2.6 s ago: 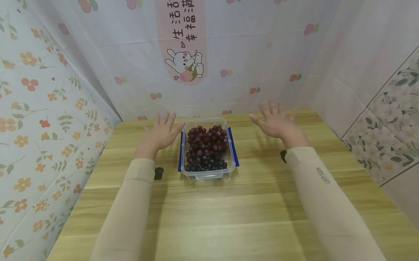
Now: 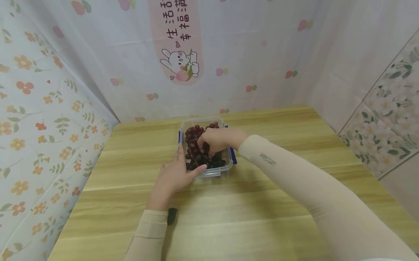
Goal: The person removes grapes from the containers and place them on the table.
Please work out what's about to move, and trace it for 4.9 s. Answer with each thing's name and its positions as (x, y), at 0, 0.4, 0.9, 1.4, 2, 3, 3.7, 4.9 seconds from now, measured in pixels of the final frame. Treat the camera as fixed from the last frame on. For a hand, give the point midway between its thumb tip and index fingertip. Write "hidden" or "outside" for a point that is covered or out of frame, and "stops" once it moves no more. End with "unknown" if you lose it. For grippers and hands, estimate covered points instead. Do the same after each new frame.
dark purple-red grape bunch: (200, 152) (199, 152) (200, 152) (201, 152) (200, 151) (204, 146) (204, 134) (259, 123)
right hand: (207, 155) (207, 156) (206, 156) (207, 155) (203, 153) (203, 145) (208, 132) (263, 126)

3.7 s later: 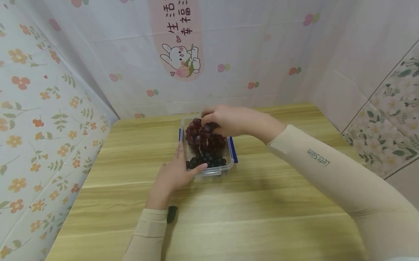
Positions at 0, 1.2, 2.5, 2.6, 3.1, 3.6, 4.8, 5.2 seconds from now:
dark purple-red grape bunch: (206, 134) (262, 122) (265, 136) stops
right hand: (210, 130) (266, 125) (270, 136) (272, 135) (269, 133) (252, 122) (216, 131) (214, 134)

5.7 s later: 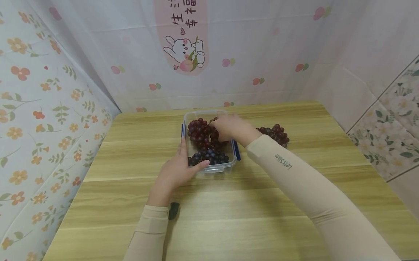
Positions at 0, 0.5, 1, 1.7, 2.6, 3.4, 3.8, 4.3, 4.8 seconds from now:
red grape bunch: (217, 135) (217, 135) (216, 135) (215, 135) (211, 137) (211, 138) (216, 136) (224, 130) (242, 122)
right hand: (217, 132) (220, 134) (221, 137) (220, 139) (214, 132) (213, 128) (219, 127) (231, 120) (250, 111)

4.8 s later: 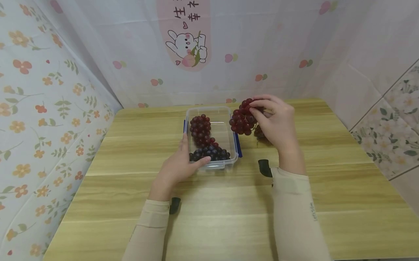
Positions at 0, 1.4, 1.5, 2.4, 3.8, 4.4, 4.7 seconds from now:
red grape bunch: (245, 118) (281, 115) (285, 116) (312, 123) (314, 131) stops
right hand: (253, 108) (298, 103) (302, 104) (327, 110) (313, 132) (307, 136) (310, 132)

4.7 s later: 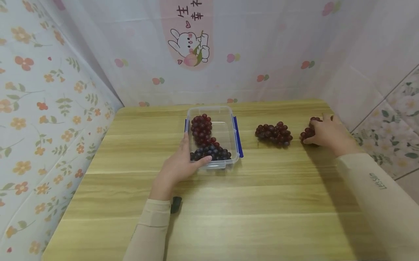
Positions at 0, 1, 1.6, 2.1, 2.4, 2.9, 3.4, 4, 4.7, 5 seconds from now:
right hand: (311, 133) (320, 133) (303, 127) (260, 128) (243, 130) (219, 148) (218, 155) stops

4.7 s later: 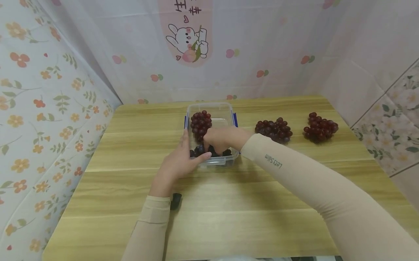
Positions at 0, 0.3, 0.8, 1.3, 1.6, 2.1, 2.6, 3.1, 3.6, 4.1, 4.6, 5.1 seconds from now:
blue-black grape bunch: (211, 151) (210, 151) (210, 150) (210, 150) (210, 150) (210, 149) (212, 146) (210, 144) (208, 143) (213, 142) (217, 138) (221, 134)
right hand: (216, 153) (216, 153) (216, 152) (217, 151) (215, 149) (214, 148) (214, 139) (211, 138) (209, 136) (213, 139) (222, 133) (227, 129)

